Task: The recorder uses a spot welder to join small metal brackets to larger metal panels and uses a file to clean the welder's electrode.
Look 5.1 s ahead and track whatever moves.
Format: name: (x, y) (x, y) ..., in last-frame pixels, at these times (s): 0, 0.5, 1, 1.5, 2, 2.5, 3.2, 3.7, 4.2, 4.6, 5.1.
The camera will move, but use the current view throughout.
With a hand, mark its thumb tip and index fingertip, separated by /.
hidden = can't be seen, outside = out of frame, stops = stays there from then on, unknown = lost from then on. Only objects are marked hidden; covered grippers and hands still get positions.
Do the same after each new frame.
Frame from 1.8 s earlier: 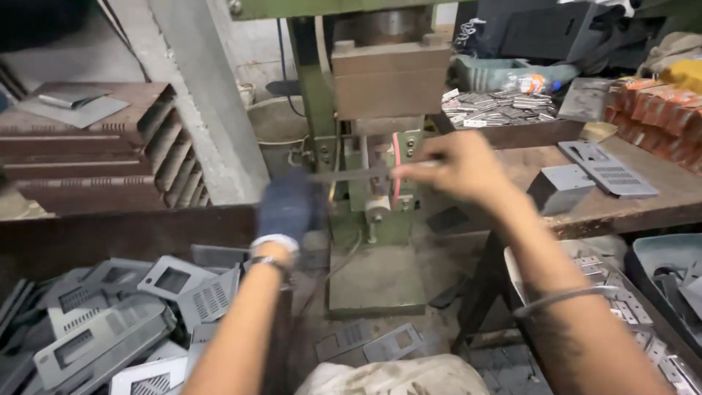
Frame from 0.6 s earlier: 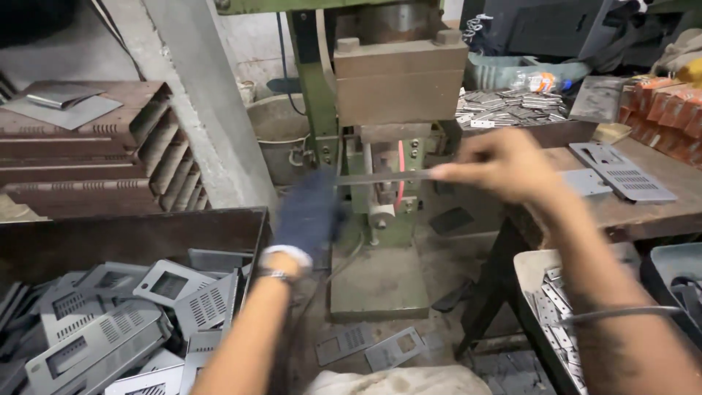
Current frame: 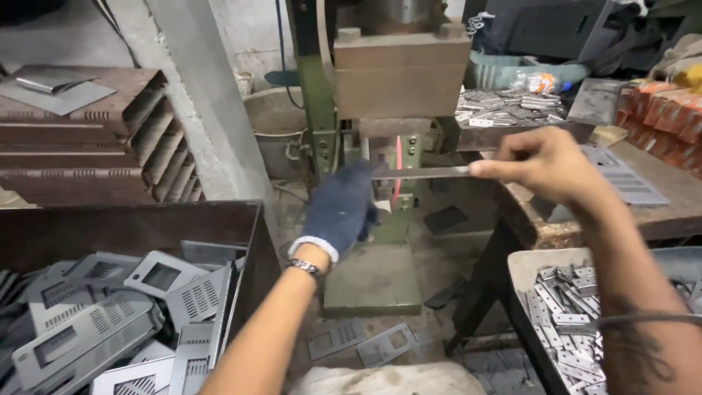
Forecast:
flat metal hand file: (437, 172) (426, 175) (365, 181) (380, 180) (443, 178) (378, 188) (403, 182) (453, 181) (404, 192) (383, 181) (462, 183)
left hand: (360, 176)/(362, 182) (351, 177)/(354, 191) (296, 175)/(308, 199) (298, 182)/(303, 178) (369, 173)/(371, 182) (300, 171)/(311, 198) (341, 175)/(339, 155) (351, 164)/(367, 172) (319, 154)/(336, 157) (341, 170)/(335, 163) (374, 165)/(382, 171)
right hand: (472, 173)/(498, 183) (463, 173)/(493, 182) (401, 178)/(435, 181) (416, 179)/(440, 181) (483, 178)/(503, 188) (415, 199)/(434, 175) (436, 204)/(443, 185) (505, 205)/(501, 189) (441, 206)/(440, 192) (421, 193)/(426, 182) (515, 192)/(517, 189)

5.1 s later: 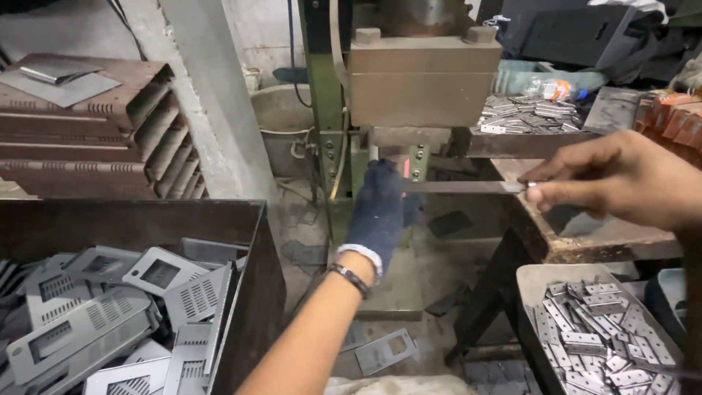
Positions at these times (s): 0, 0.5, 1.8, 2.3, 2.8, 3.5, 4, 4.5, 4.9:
flat metal hand file: (477, 188) (438, 185) (377, 179) (443, 184) (407, 183) (420, 184) (405, 185) (430, 192) (383, 180)
left hand: (387, 164)/(394, 170) (357, 173)/(358, 155) (310, 130)/(348, 136) (364, 153)/(387, 174) (366, 174)/(355, 160) (361, 156)/(370, 173) (353, 169)/(354, 168) (370, 154)/(395, 179) (351, 156)/(364, 170)
right hand: (533, 200)/(535, 197) (482, 196)/(491, 198) (418, 199)/(430, 201) (483, 194)/(493, 205) (438, 196)/(452, 199) (453, 200)/(467, 204) (434, 201)/(449, 205) (457, 202)/(468, 207) (421, 195)/(430, 200)

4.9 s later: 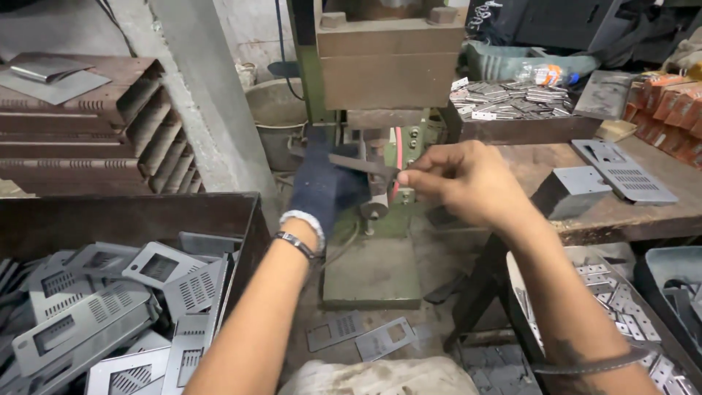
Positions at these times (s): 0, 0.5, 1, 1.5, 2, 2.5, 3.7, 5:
flat metal hand file: (373, 168) (373, 180) (424, 170) (453, 174) (399, 172) (373, 164) (450, 170) (430, 173)
left hand: (341, 145)/(356, 159) (340, 161)/(371, 177) (357, 161)/(366, 170) (385, 181)/(383, 149) (335, 155)/(353, 165) (329, 155)/(342, 148) (380, 165)/(363, 138) (362, 173)/(359, 143)
right hand: (409, 180)/(419, 185) (406, 184)/(420, 189) (454, 171)/(470, 181) (495, 177)/(504, 182) (433, 173)/(452, 186) (407, 169)/(430, 181) (489, 172)/(505, 184) (464, 178)/(488, 196)

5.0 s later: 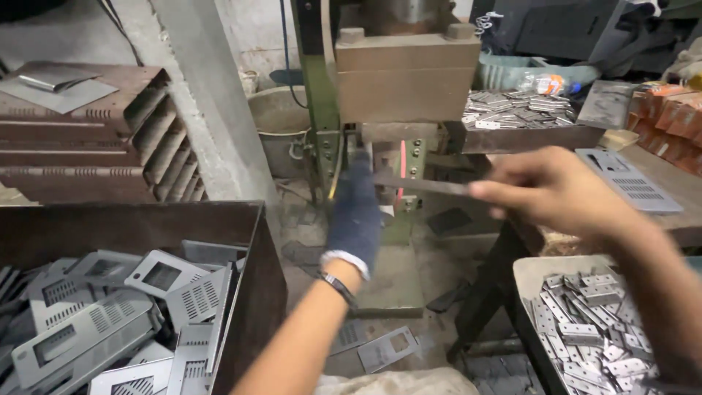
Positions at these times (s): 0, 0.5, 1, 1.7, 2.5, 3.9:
flat metal hand file: (437, 187) (372, 175) (399, 192) (408, 224) (405, 230) (402, 209)
left hand: (366, 186)/(364, 156) (325, 152)/(327, 154) (359, 164)/(357, 142) (366, 164)/(371, 145) (370, 165)/(378, 158) (355, 158)/(353, 141)
right hand: (472, 192)/(496, 211) (399, 188)/(416, 194) (427, 235)/(428, 210) (425, 278)/(436, 257) (422, 282)/(431, 266) (424, 255)/(430, 235)

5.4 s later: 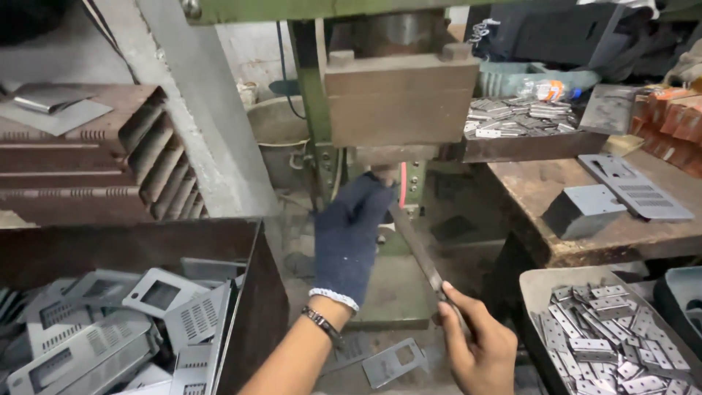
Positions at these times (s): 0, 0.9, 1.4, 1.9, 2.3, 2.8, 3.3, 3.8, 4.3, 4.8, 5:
flat metal hand file: (419, 252) (391, 191) (381, 192) (402, 226) (412, 238) (404, 220) (386, 192) (440, 240) (438, 198) (377, 196) (454, 200)
left hand: (373, 193)/(376, 181) (327, 118)/(331, 110) (329, 143)/(332, 123) (343, 183)/(355, 156) (357, 185)/(360, 173) (351, 147)/(356, 131) (324, 121)/(330, 103) (369, 179)/(373, 177) (354, 186)/(353, 185) (322, 182)/(325, 182) (368, 192)/(377, 196)
right hand: (439, 303)/(444, 282) (420, 219)/(411, 213) (403, 231)/(404, 217) (429, 280)/(435, 259) (436, 294)/(440, 270) (420, 250)/(412, 242) (400, 208)/(398, 205) (478, 267)/(466, 262) (487, 210)/(483, 208) (418, 208)/(418, 203) (496, 221)/(502, 217)

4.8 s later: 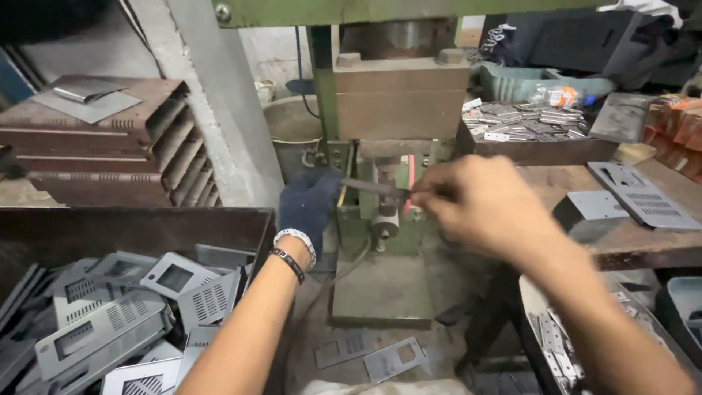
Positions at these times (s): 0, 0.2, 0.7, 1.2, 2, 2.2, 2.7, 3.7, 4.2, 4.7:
flat metal hand file: (389, 191) (463, 198) (431, 216) (394, 191) (469, 212) (428, 206) (447, 226) (419, 205) (404, 209) (407, 200)
left hand: (337, 177)/(340, 177) (380, 187)/(389, 192) (358, 194)/(361, 196) (335, 168)/(347, 172) (381, 185)/(387, 188) (350, 185)/(353, 180) (371, 170)/(371, 175) (359, 124)/(357, 113) (356, 140)/(362, 128) (362, 154)/(368, 142)
right hand: (427, 202)/(428, 198) (502, 217)/(508, 214) (477, 256)/(472, 233) (425, 216)/(434, 209) (521, 231)/(521, 224) (472, 219)/(475, 215) (485, 258)/(485, 251) (432, 233)/(424, 223) (412, 240)/(422, 220) (420, 239)/(428, 220)

